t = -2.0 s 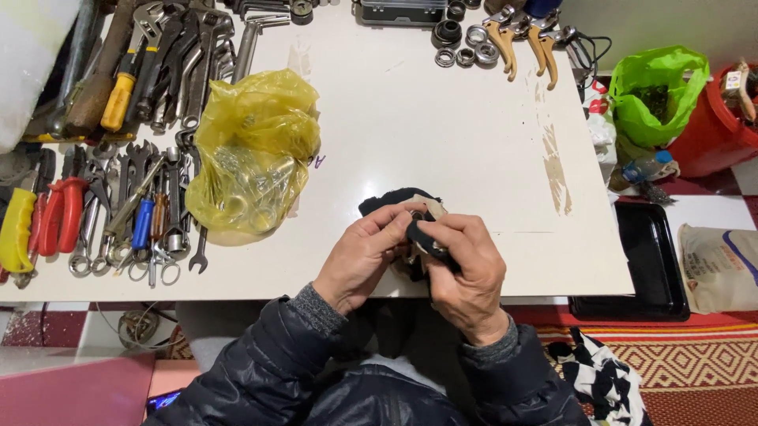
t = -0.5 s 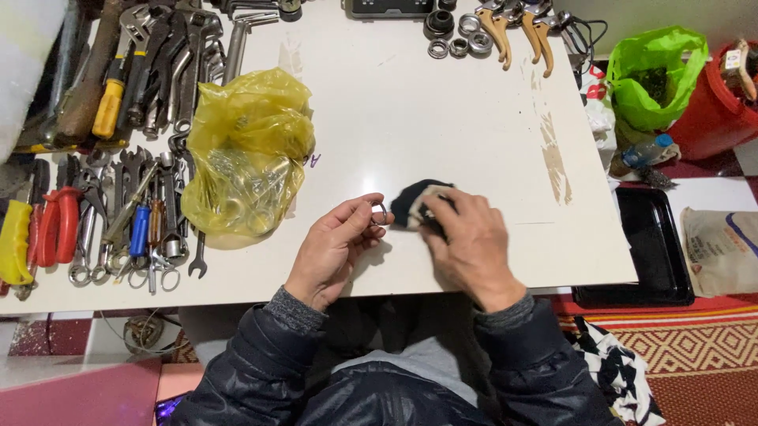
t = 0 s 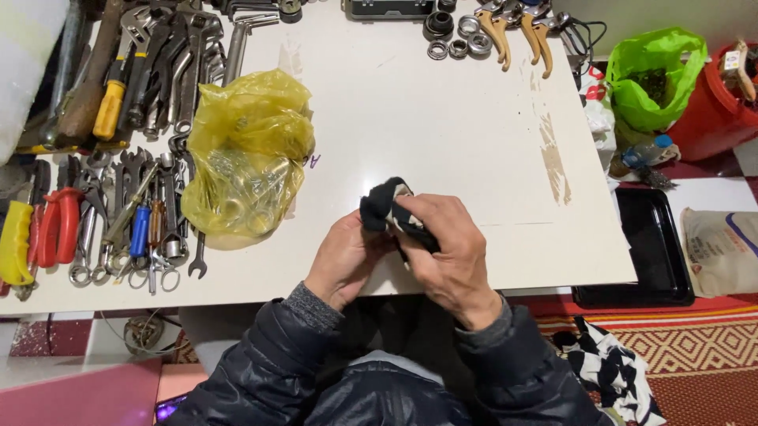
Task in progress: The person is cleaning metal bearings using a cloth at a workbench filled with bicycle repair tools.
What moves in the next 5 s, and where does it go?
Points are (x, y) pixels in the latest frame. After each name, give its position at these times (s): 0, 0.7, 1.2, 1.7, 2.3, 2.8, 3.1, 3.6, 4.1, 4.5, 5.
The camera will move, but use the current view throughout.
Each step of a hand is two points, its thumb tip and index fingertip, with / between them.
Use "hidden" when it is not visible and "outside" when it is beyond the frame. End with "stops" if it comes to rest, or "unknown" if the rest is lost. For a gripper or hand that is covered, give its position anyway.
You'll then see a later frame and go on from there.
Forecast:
black and beige striped cloth: (393, 213) (447, 206) (448, 199) (430, 209) (452, 216) (434, 215) (464, 201) (418, 198) (434, 223) (416, 229) (414, 231)
small metal bearing ring: (387, 219) (396, 223) (387, 228) (394, 235) (391, 198) (393, 214) (391, 213) (397, 209) (405, 204) hidden hidden
left hand: (389, 209)/(401, 206) (388, 210)/(402, 209) (379, 214)/(394, 214) (386, 219)/(402, 214) (387, 188)/(381, 176) (390, 201)/(400, 197) (382, 198)/(399, 195) (416, 197)/(431, 191) (393, 189)/(416, 191) (403, 192)/(407, 178) (406, 203)/(408, 188)
right hand: (397, 226)/(396, 201) (470, 182)/(476, 163) (459, 233)/(470, 210) (436, 245)/(454, 204) (502, 221)/(499, 198) (459, 208)/(454, 198) (507, 154)/(503, 149) (433, 213)/(429, 189) (429, 209)/(444, 180) (406, 216)/(411, 214) (415, 207)/(413, 198)

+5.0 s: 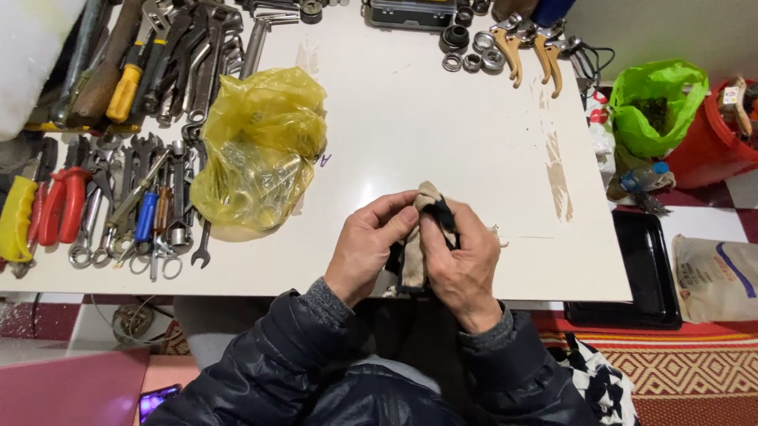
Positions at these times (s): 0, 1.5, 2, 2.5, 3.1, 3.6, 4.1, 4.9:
black and beige striped cloth: (424, 234) (439, 230) (435, 236) (434, 239) (437, 234) (426, 243) (432, 238) (461, 236)
left hand: (417, 207)/(419, 192) (412, 207)/(418, 185) (407, 203)/(415, 207) (408, 211)/(413, 216) (422, 221)/(425, 199) (424, 215)/(424, 196) (425, 202)/(427, 194) (448, 188)/(456, 215)
right hand: (426, 211)/(425, 203) (453, 217)/(455, 195) (436, 219)/(443, 200) (435, 227)/(442, 209) (444, 223)/(443, 202) (425, 227)/(425, 214) (428, 222)/(429, 214) (466, 228)/(459, 214)

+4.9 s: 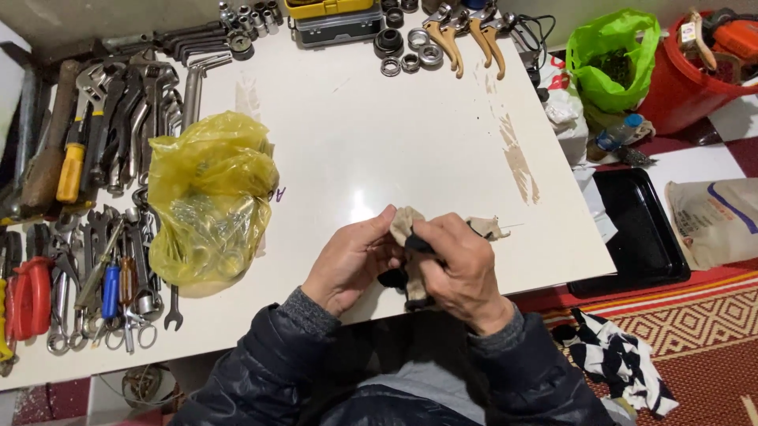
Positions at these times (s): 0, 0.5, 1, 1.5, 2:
black and beige striped cloth: (415, 251) (430, 244) (462, 242) (464, 237) (472, 231)
small metal bearing ring: hidden (404, 238) (399, 239) (384, 123) hidden
left hand: (393, 204)/(411, 228) (399, 217)/(411, 246) (395, 225)/(404, 229) (399, 132)/(379, 113) (394, 66)/(386, 44)
right hand: (420, 241)/(407, 230) (450, 239)/(429, 217) (475, 215)/(482, 200) (470, 223)/(474, 208) (472, 223)/(474, 201)

